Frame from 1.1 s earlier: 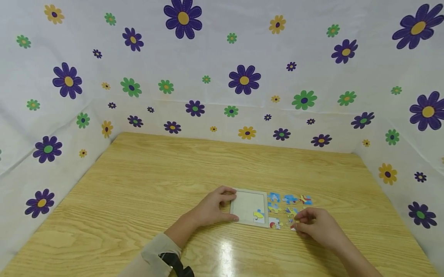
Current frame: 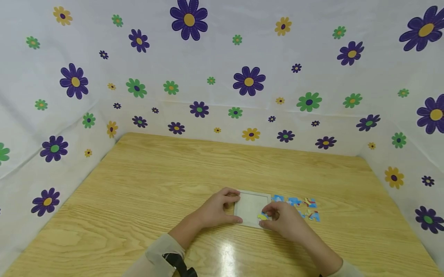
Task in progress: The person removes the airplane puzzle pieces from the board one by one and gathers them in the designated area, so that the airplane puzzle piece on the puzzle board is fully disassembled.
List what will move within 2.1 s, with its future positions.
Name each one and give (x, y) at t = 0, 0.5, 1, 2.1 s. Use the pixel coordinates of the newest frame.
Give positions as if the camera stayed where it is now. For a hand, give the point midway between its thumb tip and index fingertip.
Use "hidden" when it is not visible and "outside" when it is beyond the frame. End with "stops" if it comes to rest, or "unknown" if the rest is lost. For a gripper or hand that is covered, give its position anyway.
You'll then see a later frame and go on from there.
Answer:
white and yellow airplane puzzle corner piece: (263, 219) (264, 219) (276, 222) (316, 226)
right hand: (261, 217) (264, 213) (278, 216) (314, 221)

